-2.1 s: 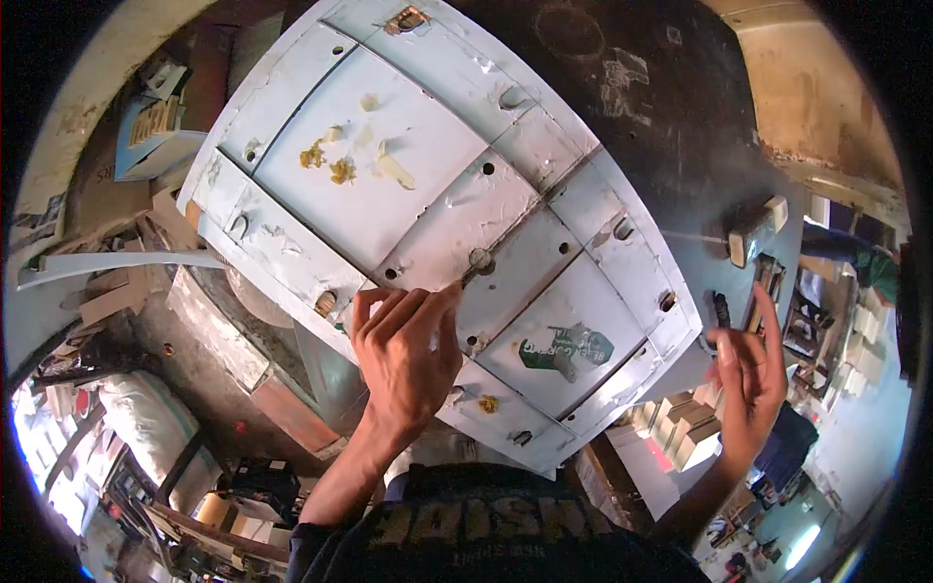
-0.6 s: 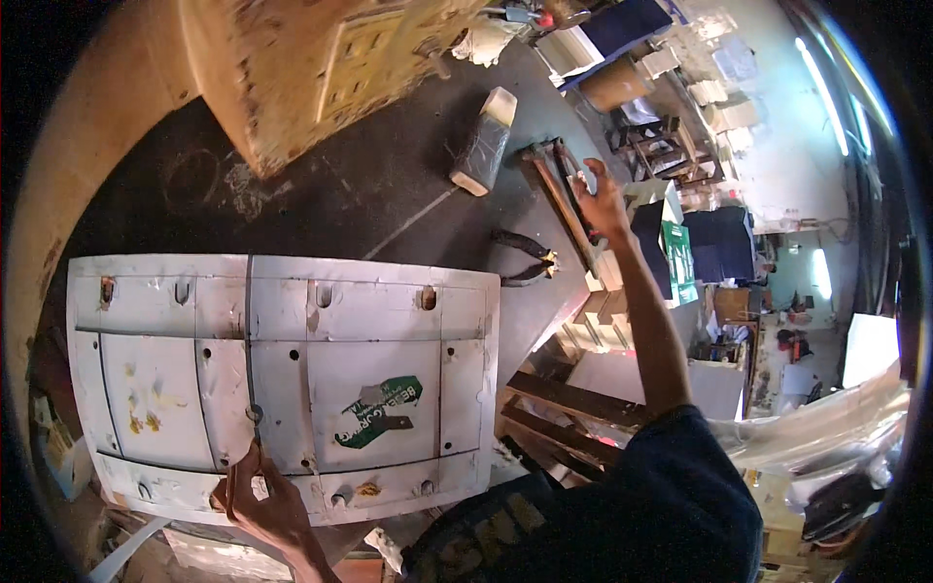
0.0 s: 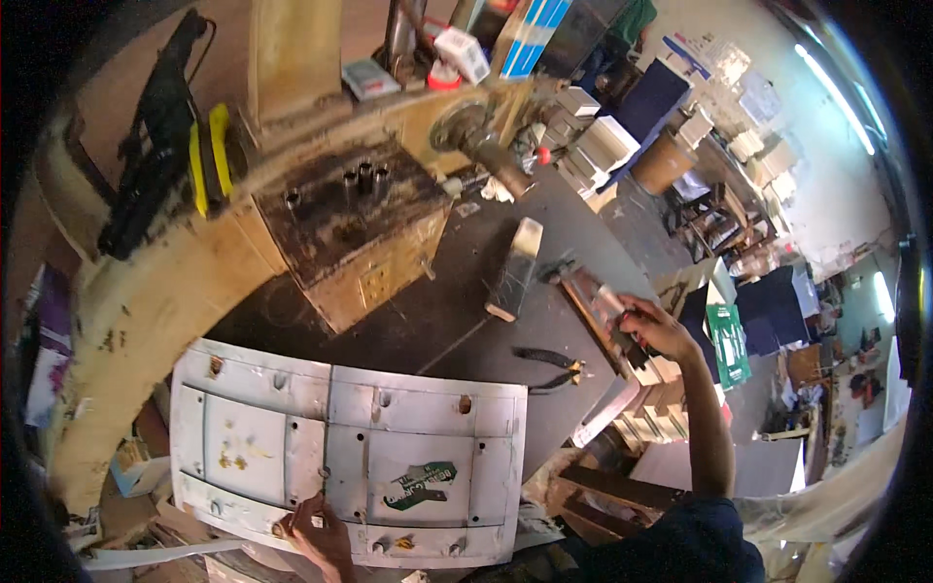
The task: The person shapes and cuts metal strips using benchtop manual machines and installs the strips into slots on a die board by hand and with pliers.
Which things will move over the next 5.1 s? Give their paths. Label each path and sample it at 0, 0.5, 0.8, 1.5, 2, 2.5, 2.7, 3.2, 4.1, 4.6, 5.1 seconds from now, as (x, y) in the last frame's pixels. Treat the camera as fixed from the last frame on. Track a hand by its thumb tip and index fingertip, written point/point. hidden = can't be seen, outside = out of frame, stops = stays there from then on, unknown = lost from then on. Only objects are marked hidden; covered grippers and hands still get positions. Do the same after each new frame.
large pliers with black and red wrapped handles: (599, 303) (543, 323) (541, 348) (337, 441) (336, 454) (335, 458) (332, 461) (334, 453) (377, 428) (433, 373) (472, 420)
left hand: (316, 507)/(314, 498) (321, 511)/(316, 508) (333, 499)/(328, 485) (344, 505)/(332, 489) (345, 504)/(334, 489) (340, 495)/(334, 485) (340, 496)/(335, 484) (346, 504)/(333, 486) (340, 506)/(330, 488) (329, 501)/(326, 490) (330, 507)/(323, 489)
right hand: (620, 323)/(611, 299) (553, 292)/(554, 276) (593, 307)/(566, 290) (319, 434)/(291, 362) (375, 512)/(278, 426) (351, 517)/(275, 415) (319, 508)/(274, 399) (328, 508)/(260, 415) (372, 475)/(308, 337) (396, 408)/(388, 391) (341, 428)/(332, 430)

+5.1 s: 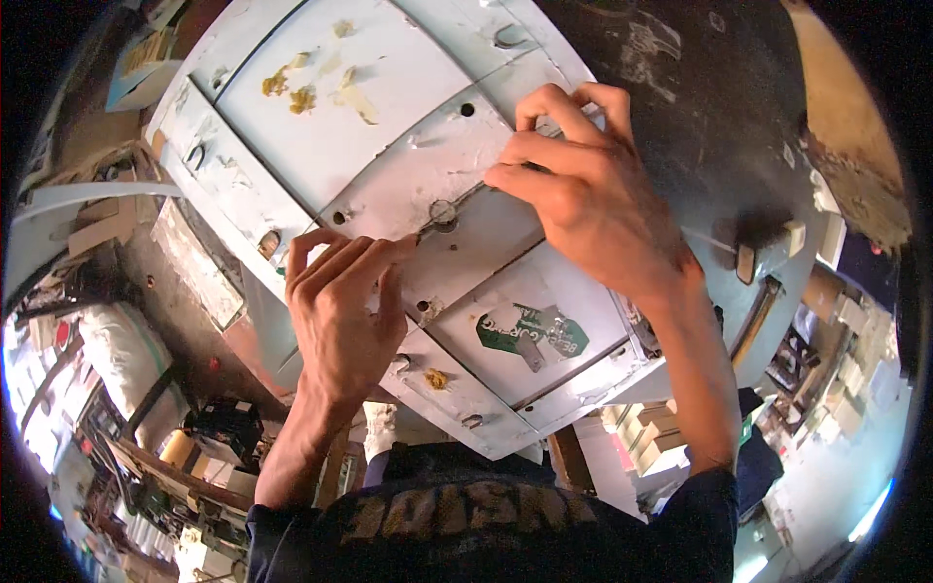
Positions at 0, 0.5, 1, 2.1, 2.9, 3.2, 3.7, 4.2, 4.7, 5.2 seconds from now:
thin steel strip with a round bend: (442, 219) (438, 216) outside outside (344, 576) (345, 574) (344, 573) outside outside (201, 465)
blue bender lever: hidden hidden (310, 562) (310, 562) (319, 548) (317, 542) (318, 538) (319, 551) (298, 548) hidden
left hand: (383, 267)/(402, 237) (381, 271)/(393, 247) outside outside (362, 578)/(355, 581) (361, 576)/(354, 578) (360, 575)/(354, 577) outside outside (237, 468)/(232, 460)
right hand: (529, 187)/(509, 174) (534, 172)/(498, 164) outside outside (313, 571)/(305, 555) (312, 560)/(304, 538) (312, 558)/(300, 536) (318, 561)/(307, 538) (312, 568)/(307, 566) (339, 525)/(355, 491)

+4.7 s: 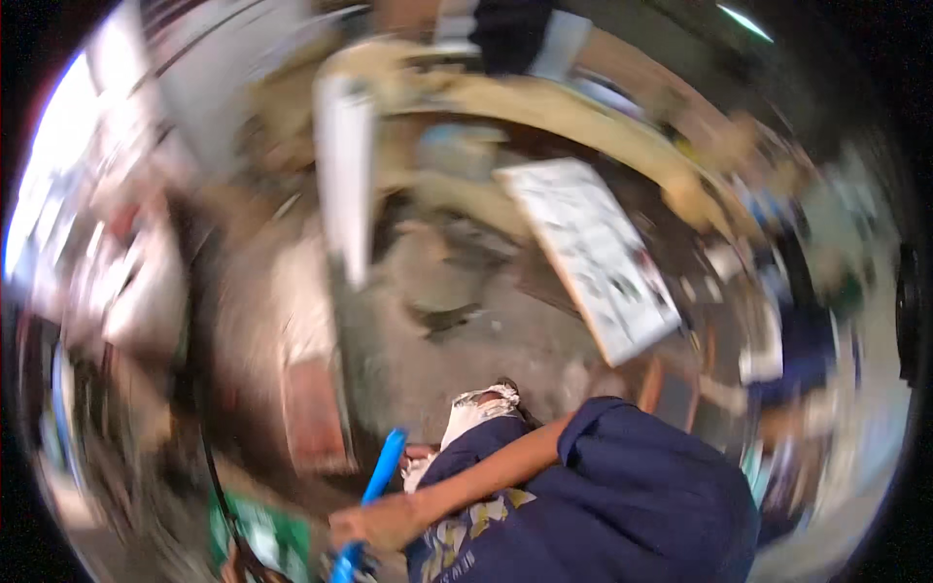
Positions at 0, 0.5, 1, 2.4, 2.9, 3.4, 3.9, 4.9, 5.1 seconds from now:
thin steel strip with a round bend: (226, 510) (515, 242) (531, 248) (551, 255) (537, 265) (599, 242) stops
left hand: (248, 553)/(238, 548) (517, 268)/(521, 261) (538, 256)/(537, 257) (551, 261)/(548, 266) (535, 271)/(529, 267) (581, 250)/(588, 241) (587, 259)/(594, 247) stops
right hand: (361, 546)/(352, 544) (546, 352)/(552, 344) (730, 268)/(724, 266) (665, 270)/(665, 276) (659, 283)/(657, 294) (654, 268)/(657, 260) (623, 248)/(619, 240) stops

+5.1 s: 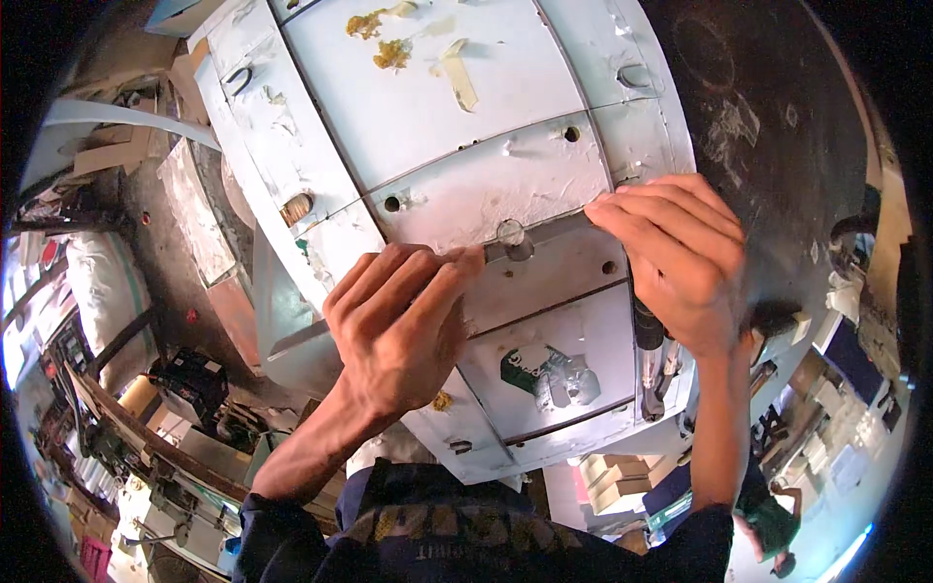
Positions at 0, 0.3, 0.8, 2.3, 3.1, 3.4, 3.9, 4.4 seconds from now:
left hand: (445, 290)/(472, 250) (445, 283)/(471, 253) (437, 282)/(470, 248) (427, 292)/(452, 258) (449, 272)/(482, 247) (438, 268)/(468, 241) (435, 248)/(464, 228) (442, 268)/(470, 245)
right hand: (631, 223)/(607, 206) (635, 220)/(611, 203) (634, 220)/(610, 202) (641, 216)/(607, 198) (737, 217)/(731, 170) (631, 352)/(686, 311) (571, 415)/(588, 384) (535, 419)/(547, 402)

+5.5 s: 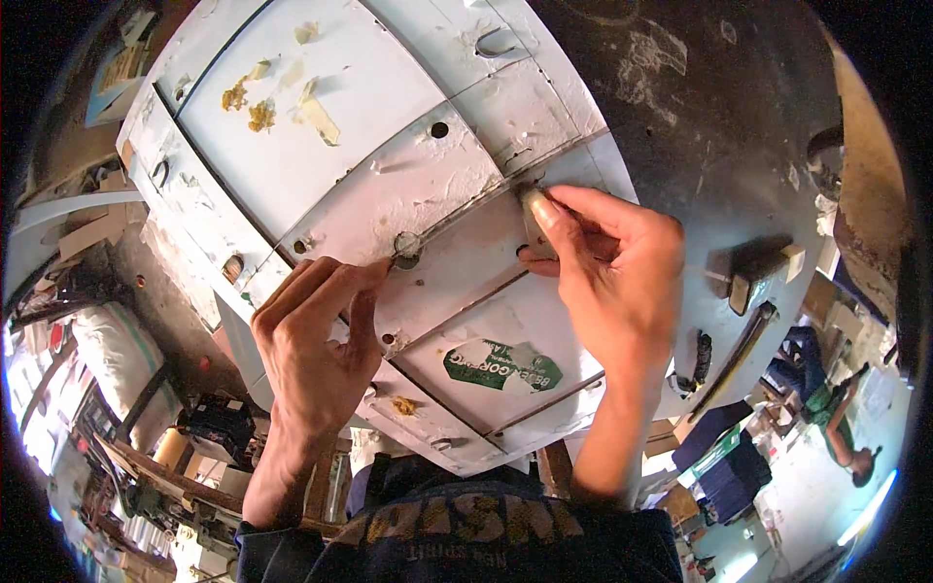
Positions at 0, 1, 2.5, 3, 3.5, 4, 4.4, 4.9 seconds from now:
thin steel strip with a round bend: (407, 249) (409, 245) (418, 240) (419, 241) (396, 230) (402, 209) (256, 280) (253, 381)
small flat metal blade piece: (531, 207) (567, 193) (504, 265) (403, 303) (349, 314) (427, 284) stops
left hand: (363, 289)/(375, 265) (357, 289)/(371, 265) (320, 341)/(328, 308) (317, 337)/(327, 308) (292, 325)/(304, 302) (302, 303)/(311, 281) (259, 391)/(256, 384) (272, 455)/(267, 448)
right hand: (540, 208)/(544, 207) (576, 193)/(568, 183) (495, 275)/(498, 245) (395, 307)/(406, 293) (348, 321)/(362, 298) (878, 388)/(881, 361) unknown

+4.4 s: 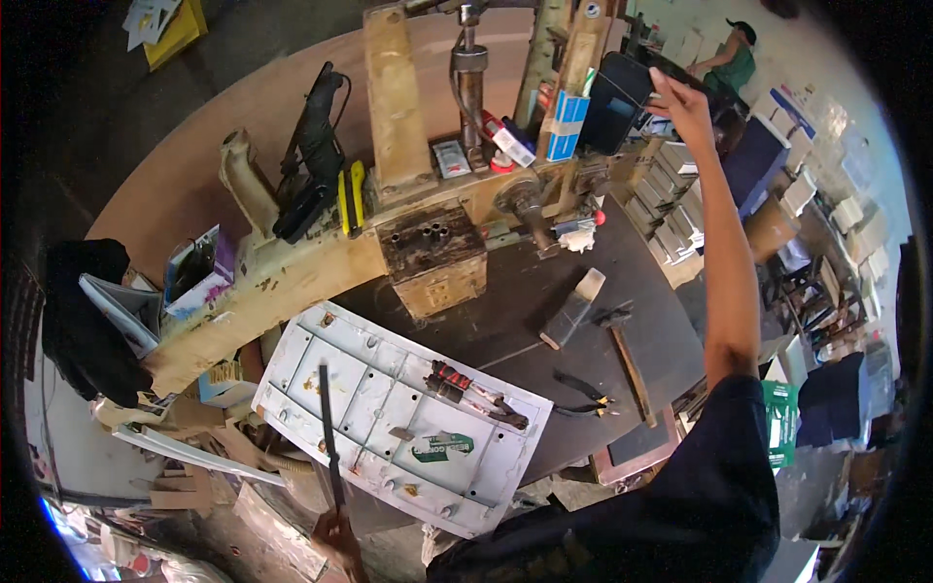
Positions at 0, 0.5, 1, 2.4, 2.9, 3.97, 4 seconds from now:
thin steel strip with a round bend: (332, 455) (339, 518) (281, 546) outside outside hidden hidden
left hand: (341, 512)/(339, 510) (355, 567)/(352, 566) outside outside outside outside outside
right hand: (655, 76)/(649, 70) (656, 71)/(647, 66) (358, 412)/(358, 414) outside unknown

